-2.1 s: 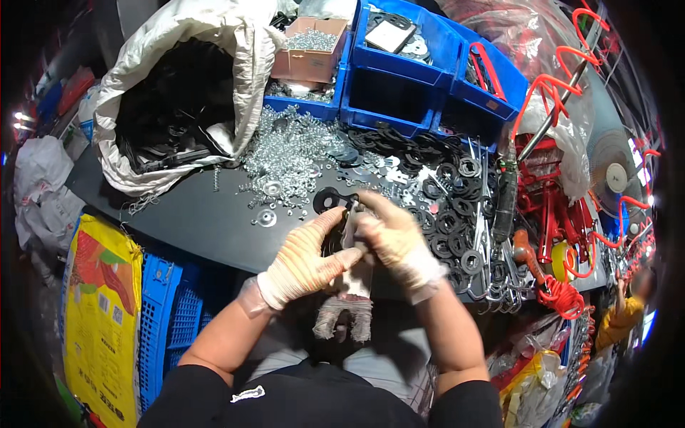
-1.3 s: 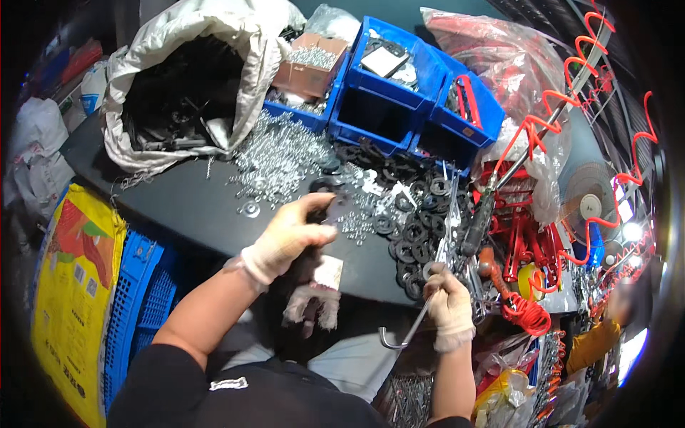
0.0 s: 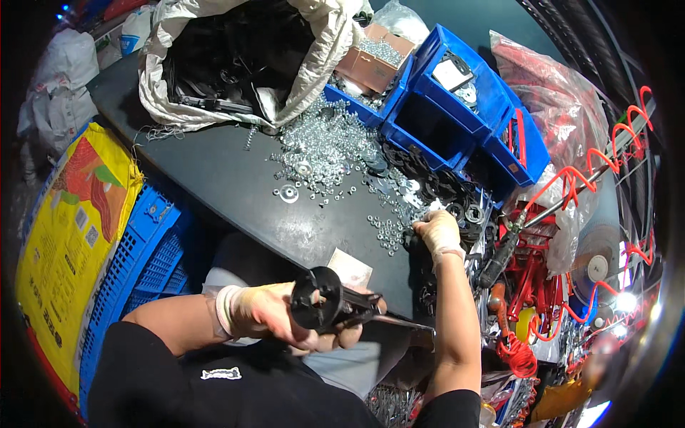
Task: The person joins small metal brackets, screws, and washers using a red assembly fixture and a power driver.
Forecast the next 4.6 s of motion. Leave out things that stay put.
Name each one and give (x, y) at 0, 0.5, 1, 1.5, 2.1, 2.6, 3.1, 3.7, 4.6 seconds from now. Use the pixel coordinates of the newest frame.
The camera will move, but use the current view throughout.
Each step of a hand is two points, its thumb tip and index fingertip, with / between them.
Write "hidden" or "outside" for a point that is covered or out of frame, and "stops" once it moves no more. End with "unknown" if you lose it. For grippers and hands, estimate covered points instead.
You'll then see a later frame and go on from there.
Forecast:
black caulking gun handle: (332, 303) (334, 342) (342, 369) (298, 355) (321, 336) (321, 336) (325, 352) (319, 346) (316, 352)
black plastic ring: hidden hidden hidden hidden hidden (418, 265) (367, 322) (352, 318) (332, 312)
left hand: (309, 304)/(359, 310) (360, 322)/(376, 318) (374, 353)/(383, 351) (309, 336)/(312, 349) (304, 168)/(308, 158) (355, 216)/(361, 189) (339, 347)/(365, 313) (336, 330)/(347, 306) (340, 341)/(348, 280)
right hand: (418, 225)/(424, 222) (427, 284)/(420, 269) (366, 349)/(397, 306) (311, 381)/(323, 361) (383, 290)/(382, 282) (425, 264)/(429, 253) (389, 320)/(384, 302) (471, 273)/(474, 261) (363, 343)/(361, 344)

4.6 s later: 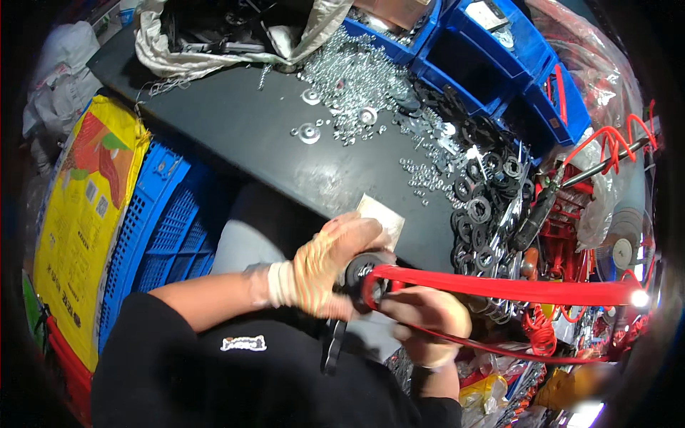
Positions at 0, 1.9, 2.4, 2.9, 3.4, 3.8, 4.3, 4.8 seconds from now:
black caulking gun handle: (340, 321) (328, 330) (335, 332) (340, 317) (340, 317) (340, 317) (339, 328) (339, 325)
red caulking gun frame: (503, 305) (490, 269) (503, 261) (498, 269) (498, 269) (498, 269) (501, 316) (497, 294)
orange pneumatic driver: (529, 262) hidden hidden (549, 272) (508, 284) (482, 314) (448, 301) (474, 305)
perforated steel disc: hidden (392, 276) (370, 274) (371, 276) (371, 276) (371, 276) (375, 283) hidden
left hand: (368, 307)/(382, 235) (375, 291)/(386, 247) (374, 286)/(381, 248) (372, 149)/(375, 135) (407, 171)/(424, 172) (417, 209)/(427, 209) (365, 303)/(368, 283) (367, 299)/(371, 280)
right hand: (396, 314)/(393, 313) (412, 259)/(411, 264) (433, 249)/(449, 228) (539, 289)/(541, 278) (490, 301)/(465, 292) (479, 333)/(449, 320) (478, 346)/(451, 336) (289, 231)/(312, 250)

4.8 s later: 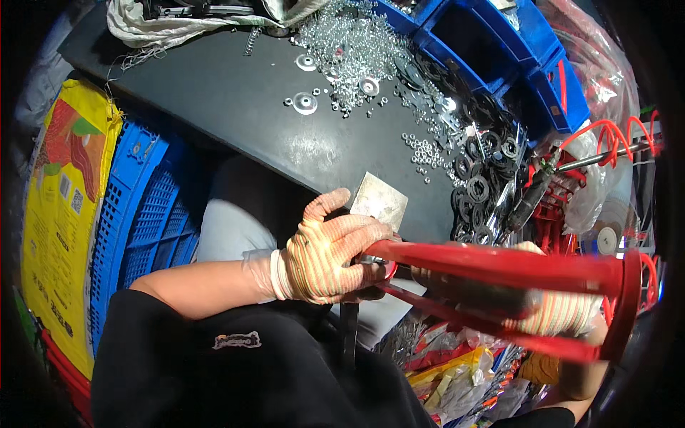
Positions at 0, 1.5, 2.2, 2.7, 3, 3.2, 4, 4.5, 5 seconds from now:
black caulking gun handle: (349, 321) (350, 323) (337, 316) (347, 317) (347, 317) (347, 317) (347, 317) (340, 330) (340, 335)
red caulking gun frame: (508, 287) (513, 272) (518, 300) (519, 285) (519, 285) (519, 285) (519, 285) (525, 301) (532, 269)
orange pneumatic driver: (482, 294) (507, 312) (509, 314) (516, 293) (518, 302) (512, 306) (509, 326) (521, 320) (524, 296)
left hand: (375, 289)/(380, 269) (440, 201)/(438, 203) (390, 254)/(407, 205) (411, 143)/(420, 136) (424, 193)/(436, 189) (432, 200)/(444, 194) (399, 303)/(421, 201) (395, 295)/(414, 243) (396, 291)/(410, 239)
right hand: (287, 217)/(306, 230) (488, 338)/(460, 294) (514, 344)/(488, 320) (504, 302)/(470, 272) (489, 320)/(458, 280) (486, 328)/(459, 287) (477, 351)/(464, 330) (593, 332)/(584, 327) (504, 337)/(502, 318)

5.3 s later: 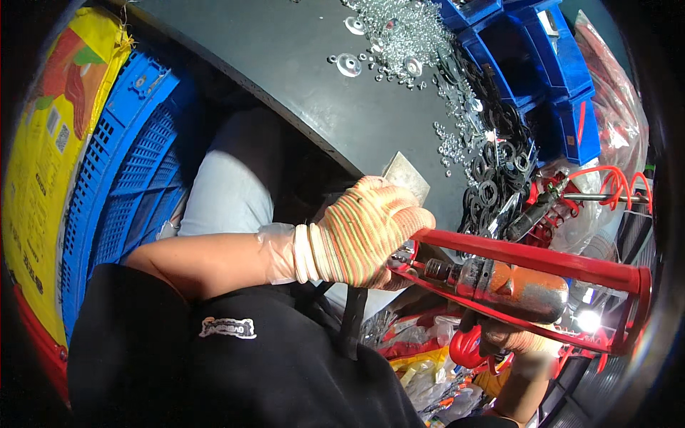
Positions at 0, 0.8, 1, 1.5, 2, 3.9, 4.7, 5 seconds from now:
black caulking gun handle: (353, 312) (353, 312) (348, 311) (352, 311) (402, 380) (460, 269) (453, 414) hidden
hooked steel rod: hidden hidden hidden hidden (430, 321) (445, 108) hidden hidden
red caulking gun frame: (524, 278) (525, 286) (524, 295) (532, 272) hidden (458, 98) (485, 294) (435, 267)
orange pneumatic driver: (512, 289) (503, 293) (507, 310) (534, 287) (511, 264) stops
black air screwdriver: (534, 213) (534, 213) (534, 213) (534, 213) (534, 213) (534, 213) (534, 213) (552, 216)
perforated steel disc: hidden hidden hidden (402, 253) hidden (440, 206) hidden hidden
round steel plunger washer: hidden hidden hidden hidden hidden hidden (475, 277) (432, 264)
left hand: (396, 268)/(427, 226) (412, 287)/(428, 229) (408, 288)/(427, 232) (403, 277)/(427, 225) (326, 219)/(390, 51) (451, 6)/(454, 2) (446, 318)/(487, 262) (409, 287)/(433, 263)
right hand: (484, 315)/(473, 292) (487, 297)/(487, 279) (492, 297)/(493, 280) (512, 301)/(515, 285) (465, 273)/(482, 259) (433, 282)/(432, 280) (509, 225)/(531, 229) (529, 194)/(545, 191)

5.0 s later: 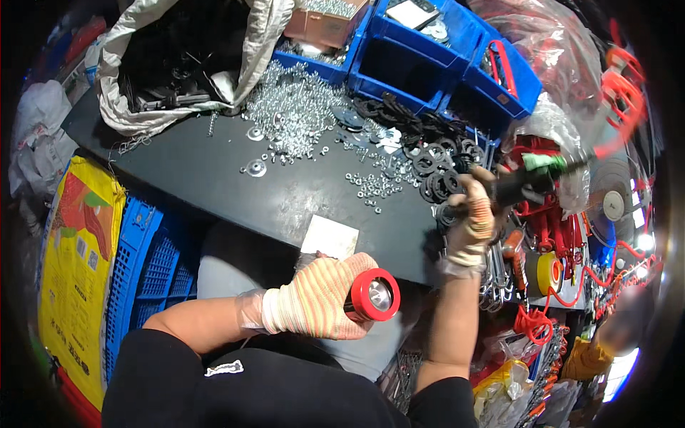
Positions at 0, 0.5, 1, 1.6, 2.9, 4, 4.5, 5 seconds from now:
red caulking gun frame: (374, 295) (382, 299) (376, 321) (77, 256) (73, 310) stops
black air screwdriver: (512, 189) (513, 205) (541, 256) (516, 184) (506, 184) stops
round steel plunger washer: (379, 294) (388, 299) (383, 320) (82, 255) hidden hidden hidden hidden
black caulking gun handle: hidden hidden hidden hidden hidden (302, 125) (326, 160) (308, 132)
left hand: (365, 321)/(377, 293) (374, 321)/(382, 282) (355, 346)/(372, 306) (79, 283)/(69, 257) (186, 79)/(168, 86) (314, 149)/(311, 111) (331, 200)/(333, 174) (315, 160)/(316, 148)
right hand: (472, 185)/(496, 171) (514, 209)/(488, 162) (557, 267)/(511, 204) (508, 204)/(531, 190) (400, 166)/(397, 141) (368, 187)/(368, 175) (349, 188)/(350, 182) (358, 144)/(362, 135)

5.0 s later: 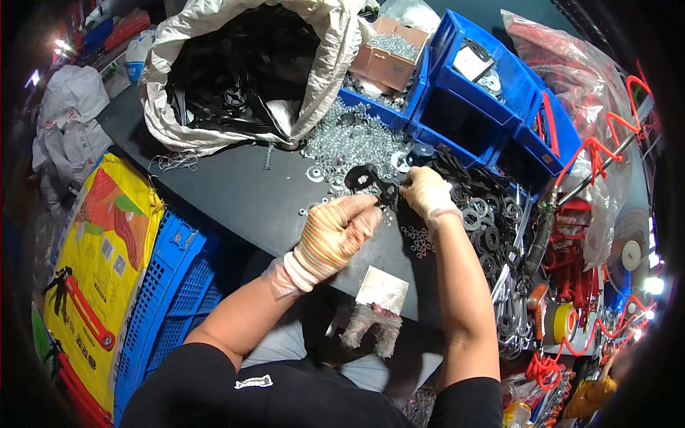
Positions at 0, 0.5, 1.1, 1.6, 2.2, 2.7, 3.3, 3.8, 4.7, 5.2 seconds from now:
black caulking gun handle: (370, 187) (376, 197) (404, 233) (363, 208) (377, 220) (373, 238) (394, 233) (396, 244) (412, 246) (404, 246)
steel release plate: hidden hidden hidden hidden hidden hidden (408, 278) (406, 269) (427, 263) hidden
hooked steel rod: hidden hidden hidden hidden hidden hidden hidden hidden (455, 291) (418, 297)
left hand: (376, 217)/(375, 203) (376, 218)/(382, 211) (404, 250)/(412, 255) (388, 207)/(383, 202) (384, 252)/(384, 228) (381, 272)/(380, 251) (399, 259)/(400, 243) (395, 294)/(394, 252) (421, 297)/(429, 249) (393, 289)/(406, 245)
right hand: (404, 192)/(408, 181) (411, 185)/(417, 176) (420, 267)/(429, 220) (434, 239)/(450, 218) (399, 257)/(400, 246) (404, 268)/(403, 258) (419, 279)/(419, 232) (455, 263)/(467, 242) (475, 344)/(479, 311) (430, 332)/(424, 315)

